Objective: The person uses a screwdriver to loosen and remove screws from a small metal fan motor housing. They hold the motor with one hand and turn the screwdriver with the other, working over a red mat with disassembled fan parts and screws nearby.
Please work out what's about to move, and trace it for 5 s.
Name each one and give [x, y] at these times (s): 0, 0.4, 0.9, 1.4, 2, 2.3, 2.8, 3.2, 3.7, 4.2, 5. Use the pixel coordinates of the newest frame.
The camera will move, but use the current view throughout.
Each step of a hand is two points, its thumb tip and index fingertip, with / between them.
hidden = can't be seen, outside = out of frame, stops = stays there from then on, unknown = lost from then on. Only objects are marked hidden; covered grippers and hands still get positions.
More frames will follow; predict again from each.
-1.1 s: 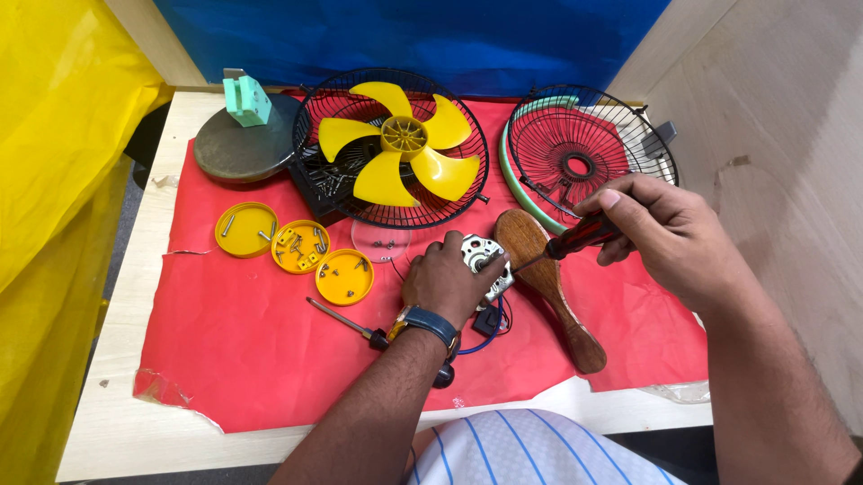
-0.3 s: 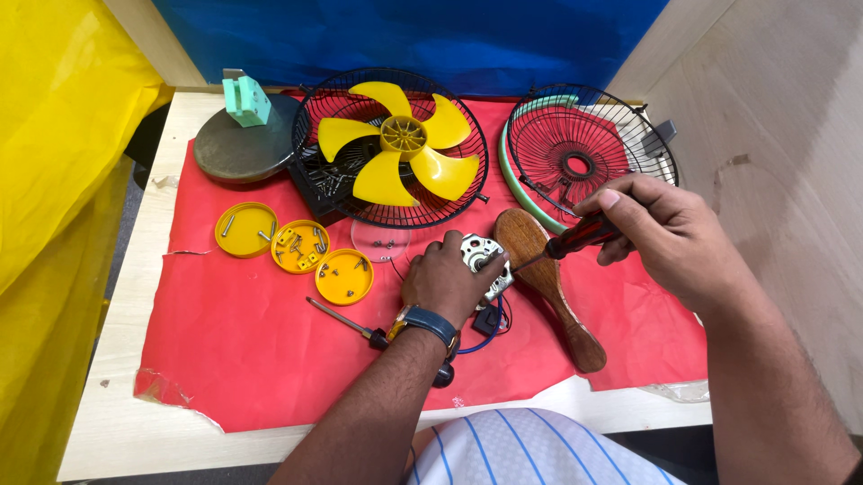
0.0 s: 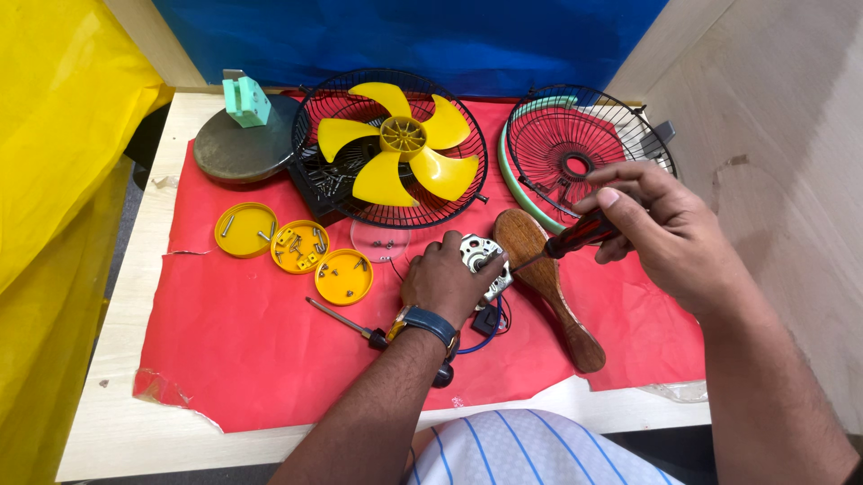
right hand: [610, 193]/[593, 189] [593, 197]/[631, 224] [620, 199]/[585, 183] [583, 197]/[617, 212] [627, 188]/[592, 190] [597, 208]/[587, 189] [579, 176]/[589, 179] [613, 193]/[579, 198] [579, 188]/[611, 207] [620, 185]/[586, 187] [588, 177]/[583, 189]

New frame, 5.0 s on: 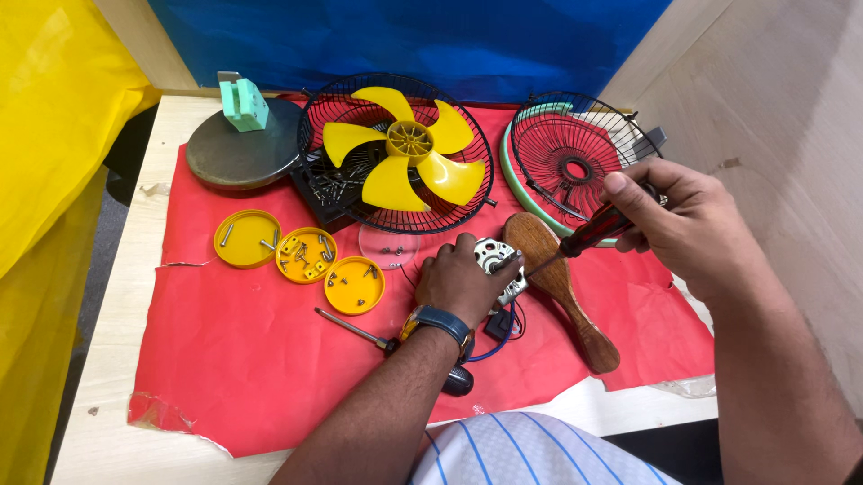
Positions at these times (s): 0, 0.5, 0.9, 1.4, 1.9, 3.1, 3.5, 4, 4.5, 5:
right hand: [615, 183]/[606, 195] [635, 205]/[606, 185] [609, 212]/[614, 192] [600, 192]/[593, 194] [632, 201]/[607, 184] [634, 197]/[605, 203] [627, 215]/[613, 193] [604, 177]/[594, 194] [644, 223]/[605, 211] [600, 194]/[599, 211]

